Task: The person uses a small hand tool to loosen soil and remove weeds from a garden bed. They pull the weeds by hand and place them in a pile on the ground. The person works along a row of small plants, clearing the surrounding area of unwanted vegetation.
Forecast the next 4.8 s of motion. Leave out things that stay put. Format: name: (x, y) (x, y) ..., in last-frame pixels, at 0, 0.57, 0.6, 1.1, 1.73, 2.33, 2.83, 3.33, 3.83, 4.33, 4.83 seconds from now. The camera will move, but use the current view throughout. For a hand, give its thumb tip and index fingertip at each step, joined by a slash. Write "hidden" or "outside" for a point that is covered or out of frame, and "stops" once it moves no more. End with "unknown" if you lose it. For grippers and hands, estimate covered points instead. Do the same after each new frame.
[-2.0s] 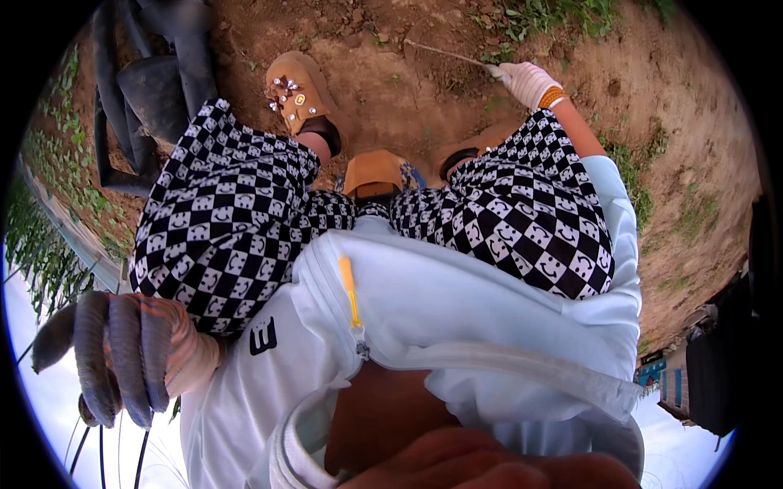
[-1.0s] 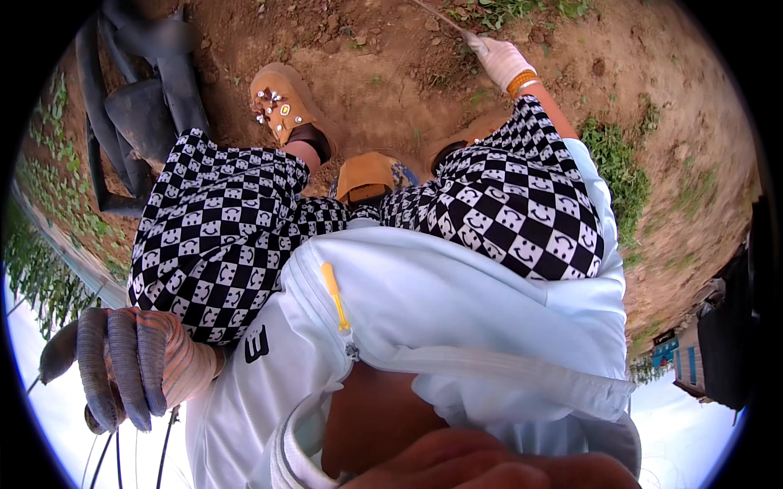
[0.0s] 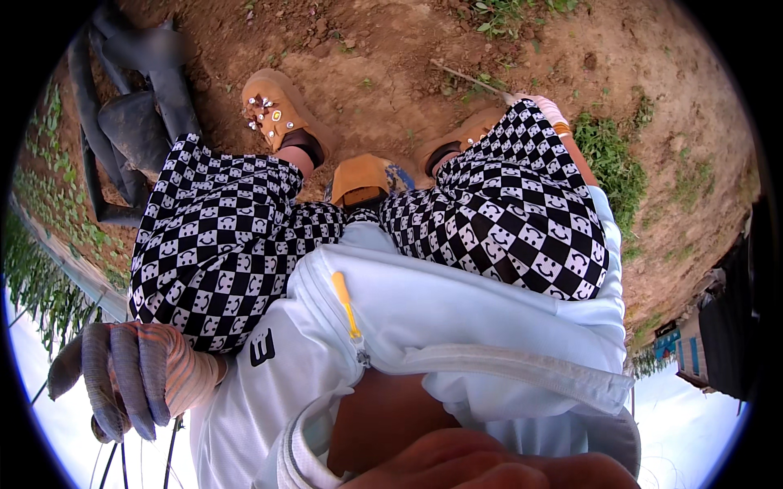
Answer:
thin metal weeding hook: (473, 81) (556, 65) stops
small green weed clump: (477, 86) (477, 86) (477, 86) (415, 66) (372, 71) (372, 71) (362, 69) (350, 65) (374, 31) (360, 36) (565, 126)
left hand: (99, 429)/(51, 384) (106, 440)/(55, 396) (106, 441)/(56, 398) (101, 442)/(51, 396) (106, 437)/(63, 404) (107, 414)/(79, 400) (109, 393)/(88, 381) (117, 404)/(84, 393) (114, 403)/(81, 393) (109, 403)/(82, 401) (113, 405)/(85, 401)
right hand: (511, 104)/(510, 99) (544, 70)/(558, 57) (534, 70)/(547, 54) (414, 76)/(418, 46) (465, 66)/(474, 52) (490, 67)/(520, 87) (350, 83)/(367, 63) (374, 78)/(403, 60) (376, 35)/(373, 23) (368, 41)/(359, 30) (567, 135)/(563, 125)

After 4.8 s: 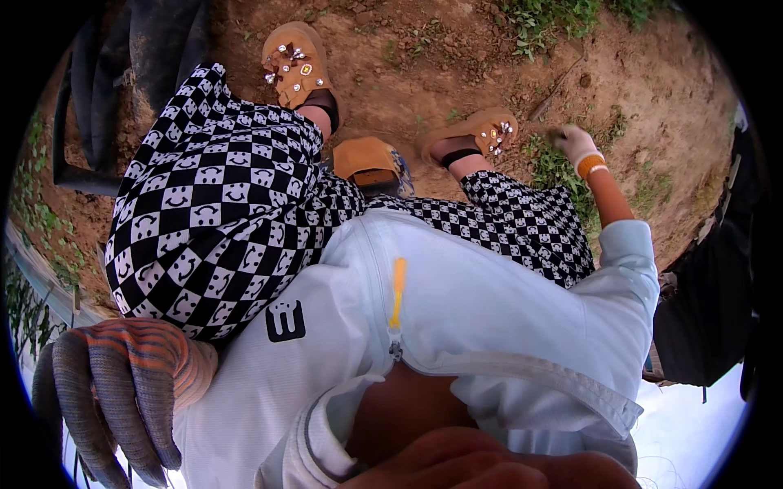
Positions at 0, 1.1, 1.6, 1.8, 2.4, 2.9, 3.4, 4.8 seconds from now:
right hand: (557, 143)/(553, 135) (439, 52)/(439, 43) (555, 142)/(554, 128) (426, 78)/(425, 53) (412, 74)/(407, 66) (389, 69)/(390, 64) (379, 71)/(376, 70) (531, 129)/(526, 121)

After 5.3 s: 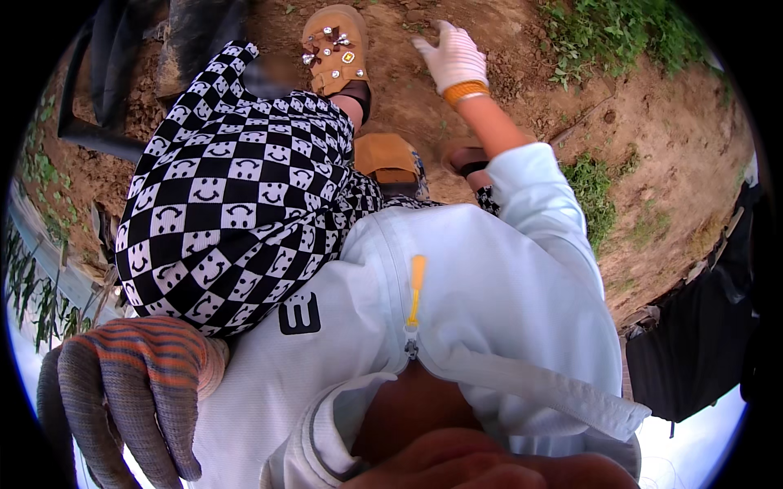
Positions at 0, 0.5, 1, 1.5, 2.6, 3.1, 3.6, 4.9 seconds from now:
right hand: (421, 41)/(441, 30) (415, 31)/(425, 26) (556, 159)/(560, 157) (462, 18)/(469, 12) (558, 120)/(563, 131) (594, 66)/(596, 62) unknown

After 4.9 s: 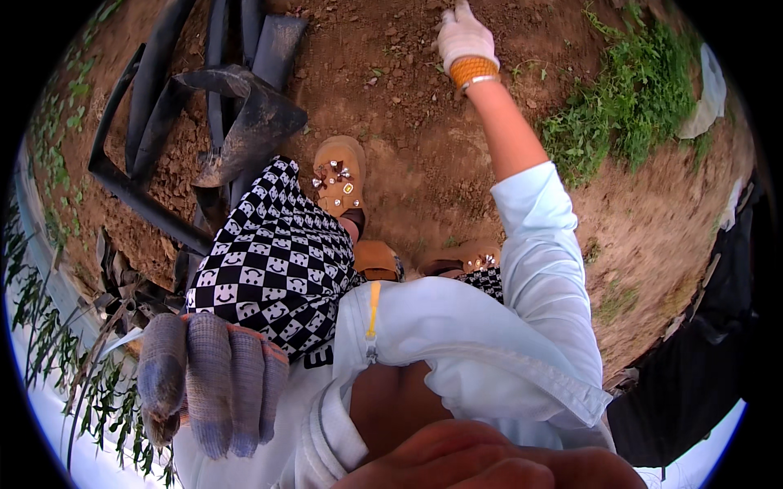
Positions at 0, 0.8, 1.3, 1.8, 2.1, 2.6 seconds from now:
thin metal weeding hook: hidden (469, 120) (454, 76) (455, 78) (439, 65) (410, 43)
left hand: (158, 434)/(151, 387) (180, 437)/(172, 404) (194, 449)/(186, 426) (172, 432)/(176, 417) (172, 420)/(159, 382) (146, 414)/(132, 379)
right hand: (446, 15)/(458, 5) (464, 172)/(470, 148) (447, 117)/(457, 94) (429, 123)/(449, 103) (416, 42)/(428, 29) (427, 75)/(429, 61)

